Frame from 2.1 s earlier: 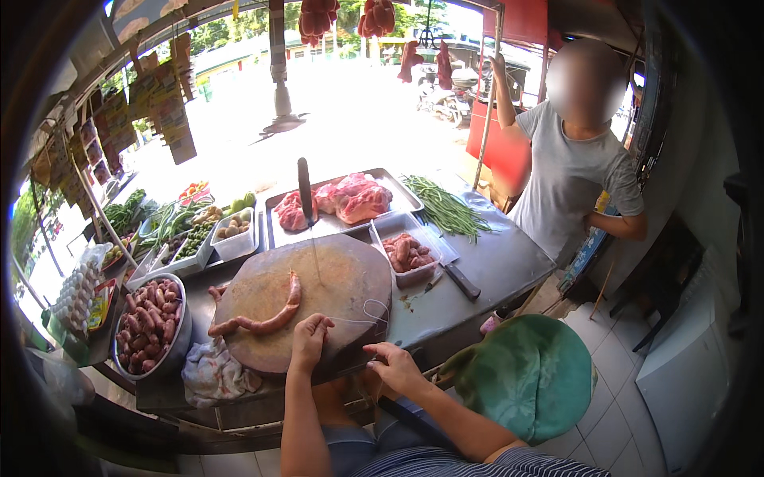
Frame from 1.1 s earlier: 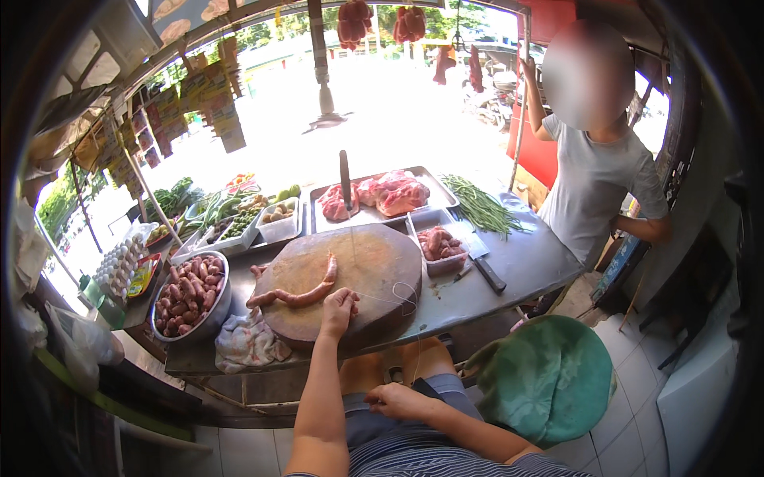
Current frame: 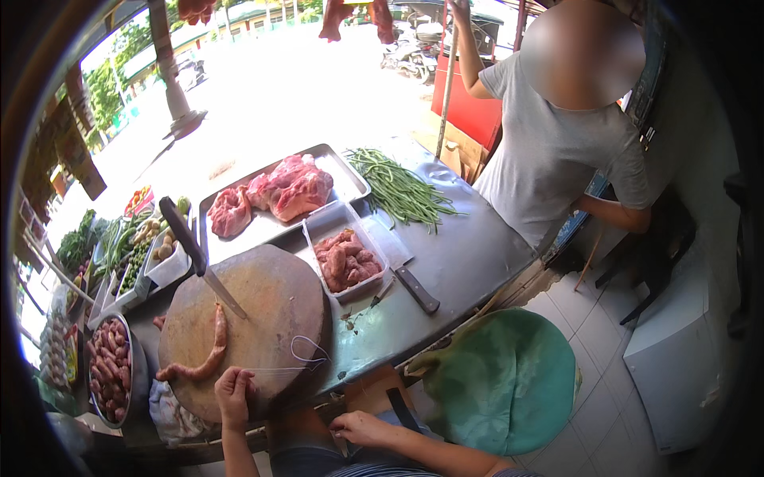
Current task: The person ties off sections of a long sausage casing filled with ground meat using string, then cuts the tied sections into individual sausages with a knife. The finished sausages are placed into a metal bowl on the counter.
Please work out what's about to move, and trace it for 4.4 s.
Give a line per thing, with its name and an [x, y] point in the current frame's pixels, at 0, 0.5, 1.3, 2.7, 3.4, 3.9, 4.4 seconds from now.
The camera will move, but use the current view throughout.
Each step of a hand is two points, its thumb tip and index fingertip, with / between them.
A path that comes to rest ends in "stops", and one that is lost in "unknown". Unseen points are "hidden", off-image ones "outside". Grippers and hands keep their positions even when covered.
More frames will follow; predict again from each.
piece of white string: [298, 363] [289, 365] [281, 336] [291, 357] [313, 362] [324, 374] [318, 374]
left hand: [244, 370]/[251, 377] [254, 370]/[253, 368] [246, 341]/[253, 345] [291, 365]/[306, 357] [308, 369]/[322, 365] [314, 380]/[328, 393] [324, 386]/[325, 372]
right hand: [337, 435]/[332, 427] [335, 356]/[329, 348] [297, 349]/[292, 335] [304, 373]/[299, 361] [328, 369]/[327, 370] [328, 368]/[325, 367] [315, 386]/[316, 385]

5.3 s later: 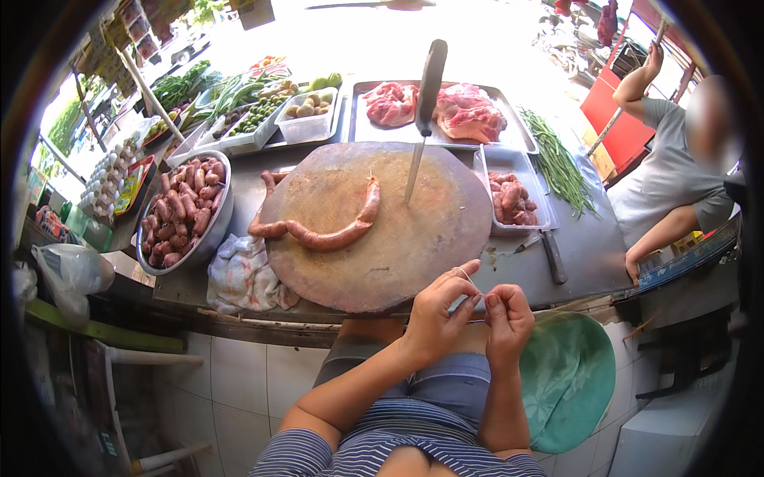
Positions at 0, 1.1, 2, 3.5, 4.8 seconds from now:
long raw sausage: [303, 236] [303, 236] [308, 235] [204, 65] [262, 219]
piece of white string: [475, 286] [480, 267] [433, 301] [437, 317] hidden
left hand: [477, 299]/[475, 299] [482, 285]/[493, 273] [256, 207]/[263, 208] unknown
right hand: [488, 293]/[487, 294] [483, 286]/[474, 280] [431, 306]/[418, 296] [430, 321]/[417, 308] [417, 324]/[406, 313]

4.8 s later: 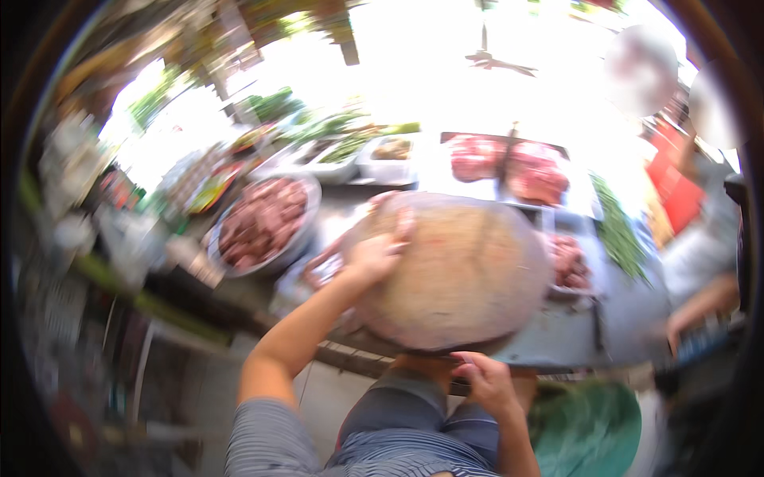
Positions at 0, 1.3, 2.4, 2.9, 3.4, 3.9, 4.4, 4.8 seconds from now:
long raw sausage: [338, 248] [406, 301] [406, 298] [415, 301] stops
piece of white string: hidden [486, 340] [541, 314] [483, 338] [483, 353] [525, 320] [502, 325] [485, 328]
left hand: [399, 249]/[384, 251] [424, 359]/[438, 300] [460, 316]/[470, 317] [460, 339]/[473, 344] [458, 357]/[474, 367] [501, 309]/[492, 333] [491, 301]/[497, 326] [463, 311]/[463, 333]
right hand: [464, 366]/[456, 355] [473, 343]/[471, 319] [523, 322]/[533, 288] [477, 360]/[473, 321] [473, 378]/[476, 344] [504, 331]/[504, 300] [501, 328]/[499, 304] [477, 342]/[474, 314]

